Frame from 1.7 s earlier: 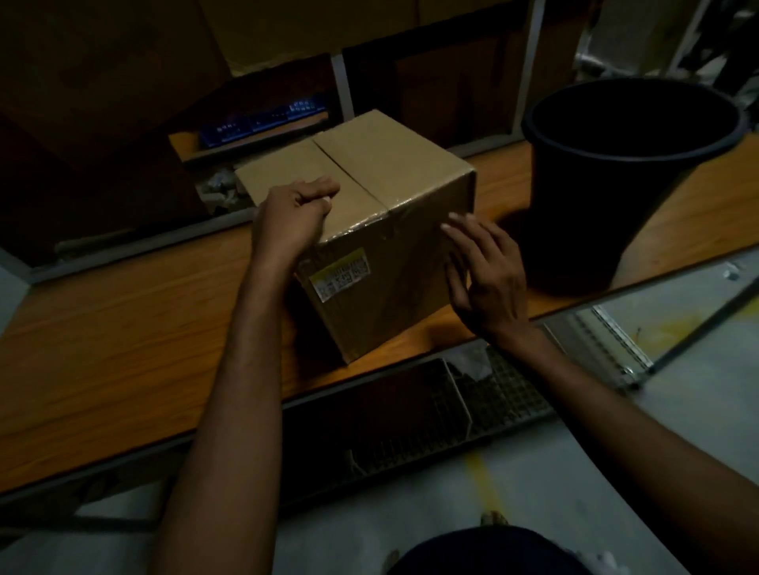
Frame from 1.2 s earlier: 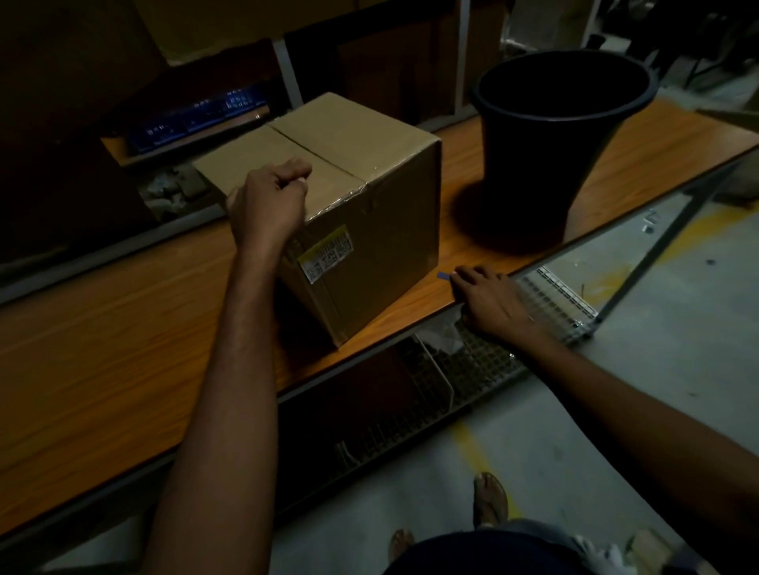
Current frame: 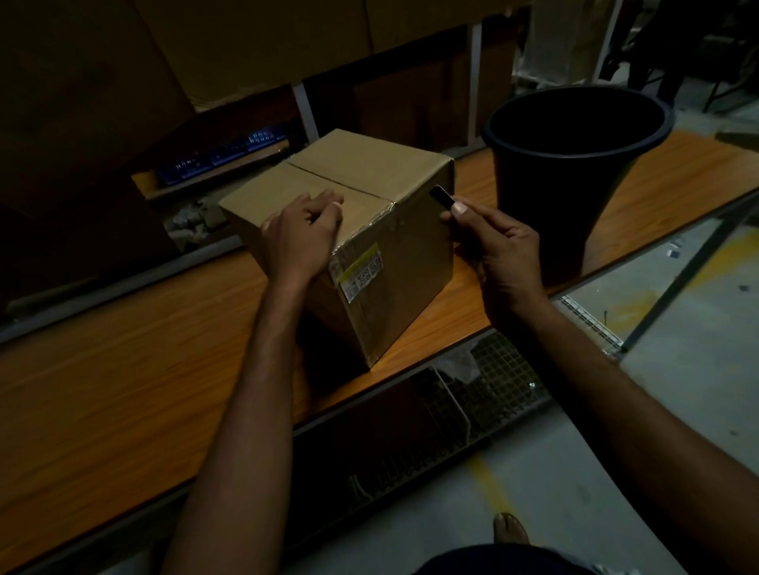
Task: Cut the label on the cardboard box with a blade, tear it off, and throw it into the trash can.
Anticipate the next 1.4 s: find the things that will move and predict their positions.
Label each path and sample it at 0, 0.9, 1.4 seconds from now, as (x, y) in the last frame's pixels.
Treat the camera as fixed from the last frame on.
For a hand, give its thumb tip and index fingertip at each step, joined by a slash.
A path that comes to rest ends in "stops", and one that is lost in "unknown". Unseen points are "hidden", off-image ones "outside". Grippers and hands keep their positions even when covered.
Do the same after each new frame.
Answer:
small blue blade: (445, 199) (426, 248) (398, 289)
left hand: (333, 200)/(334, 192) (337, 214)/(339, 191) (340, 216)/(351, 194)
right hand: (459, 213)/(453, 204) (432, 254)/(423, 252) (408, 293)/(405, 283)

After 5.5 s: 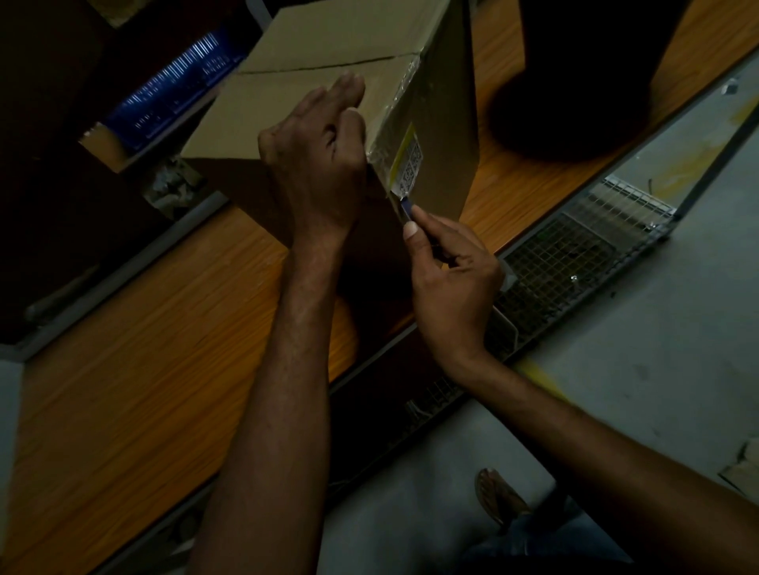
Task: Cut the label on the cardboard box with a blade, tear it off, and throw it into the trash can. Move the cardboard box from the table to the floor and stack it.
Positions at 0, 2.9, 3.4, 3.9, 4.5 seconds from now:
small blue blade: (407, 210) (502, 215) stops
white and yellow label: (406, 164) hidden hidden (537, 62) outside

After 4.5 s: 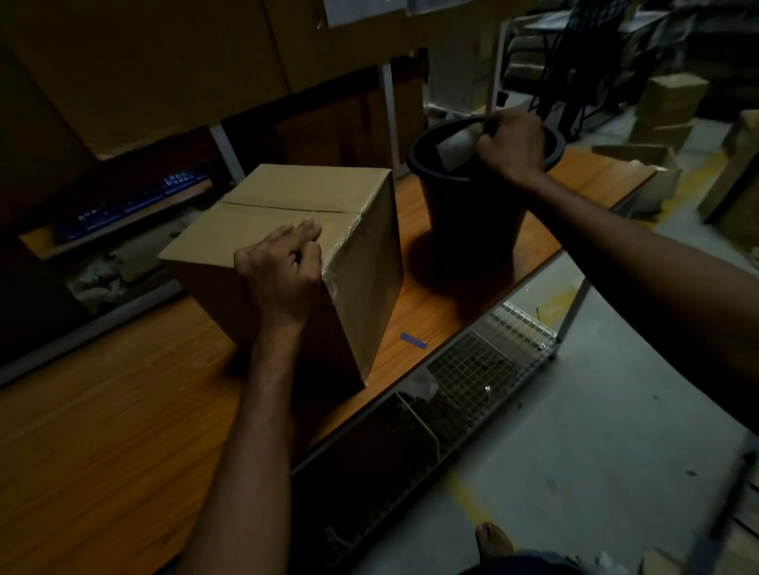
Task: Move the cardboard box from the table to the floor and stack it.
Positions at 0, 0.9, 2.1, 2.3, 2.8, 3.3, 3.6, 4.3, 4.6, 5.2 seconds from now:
taped brown cardboard box: (302, 261) (307, 254) (309, 248) stops
right hand: (492, 139)/(486, 143) (488, 141)/(478, 126) (344, 316)/(352, 278) (349, 311)/(357, 277) (345, 331)/(354, 298) (355, 308)/(363, 278) (361, 290)/(366, 263) (353, 295)/(360, 264) (356, 303)/(363, 274) (360, 309)/(367, 286)

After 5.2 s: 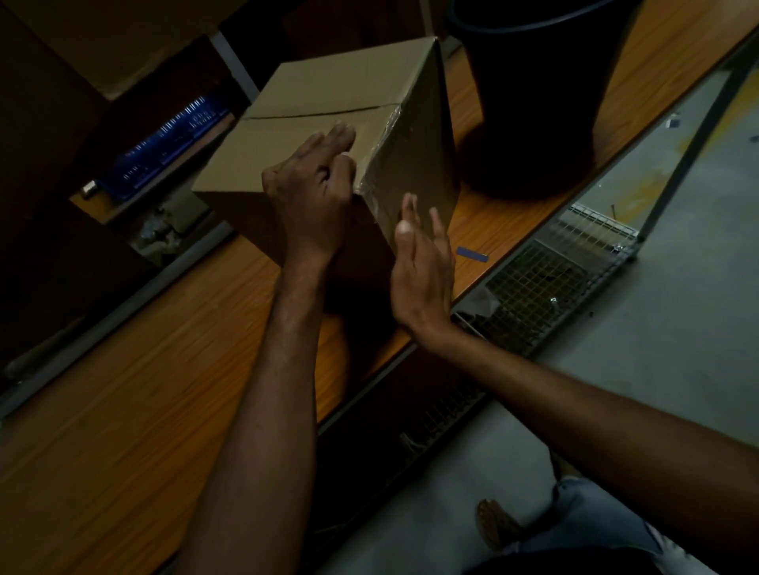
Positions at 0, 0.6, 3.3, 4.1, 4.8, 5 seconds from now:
taped brown cardboard box: (344, 154) (342, 154) (138, 369) outside outside outside
left hand: (339, 149)/(347, 128) (340, 151)/(349, 129) outside unknown
right hand: (407, 224)/(412, 196) (392, 219)/(394, 179) (23, 288)/(32, 218) outside outside outside

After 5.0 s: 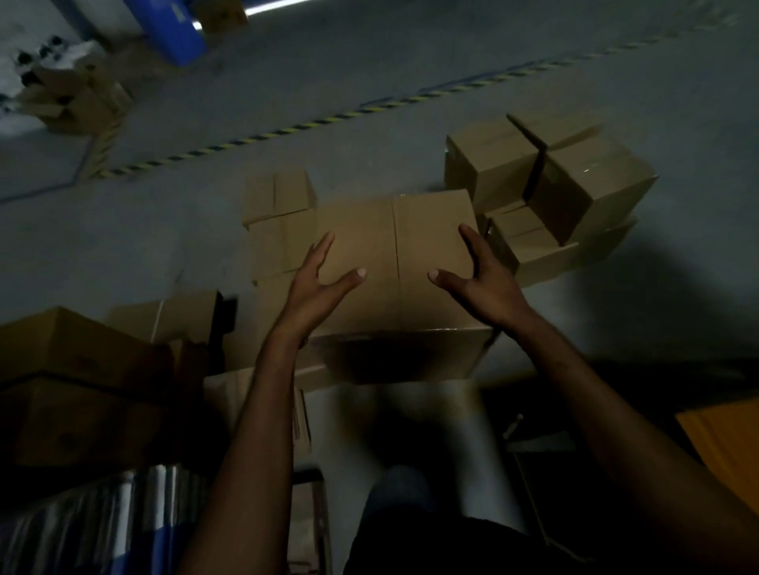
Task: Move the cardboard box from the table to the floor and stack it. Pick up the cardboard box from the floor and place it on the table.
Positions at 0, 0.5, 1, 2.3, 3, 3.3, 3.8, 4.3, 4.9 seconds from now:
taped brown cardboard box: (397, 285) (393, 211) (384, 218) (351, 232) (349, 230) (349, 230) (349, 230) hidden hidden
left hand: (364, 269)/(332, 231) (368, 190)/(345, 175) (374, 209)/(354, 201) (352, 235)/(345, 230) (391, 185)/(390, 175) (426, 147)/(429, 136) (466, 123)/(468, 113) (486, 129)/(485, 116) (484, 136)/(478, 134)
right hand: (433, 269)/(466, 223) (409, 185)/(430, 162) (396, 208)/(409, 189) (365, 236)/(368, 227) (413, 188)/(415, 180) (448, 151)/(455, 145) (487, 137)/(504, 137) (497, 139)/(519, 154) (497, 144)/(516, 160)

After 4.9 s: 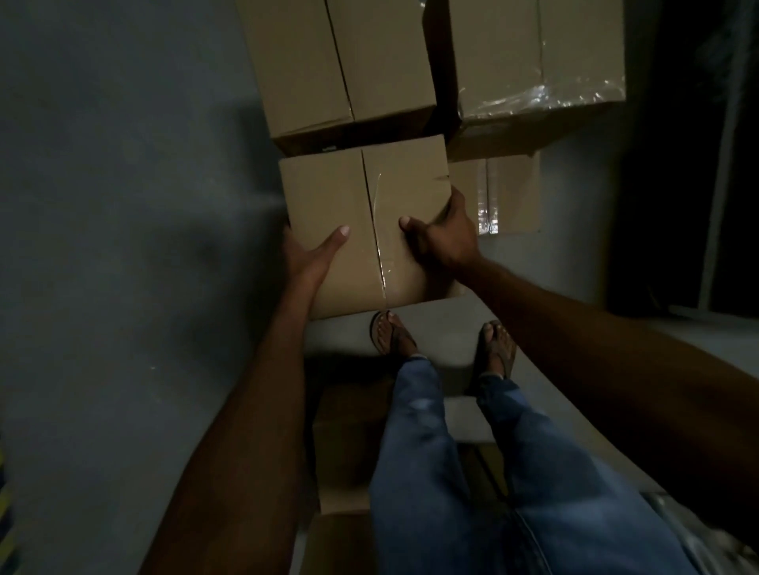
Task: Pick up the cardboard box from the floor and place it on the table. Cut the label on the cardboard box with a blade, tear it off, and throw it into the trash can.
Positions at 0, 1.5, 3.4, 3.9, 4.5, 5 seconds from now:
brown cardboard box with notched top: (371, 225) outside hidden hidden hidden hidden
left hand: (352, 233)/(301, 225) outside unknown
right hand: (408, 222)/(448, 190) outside unknown

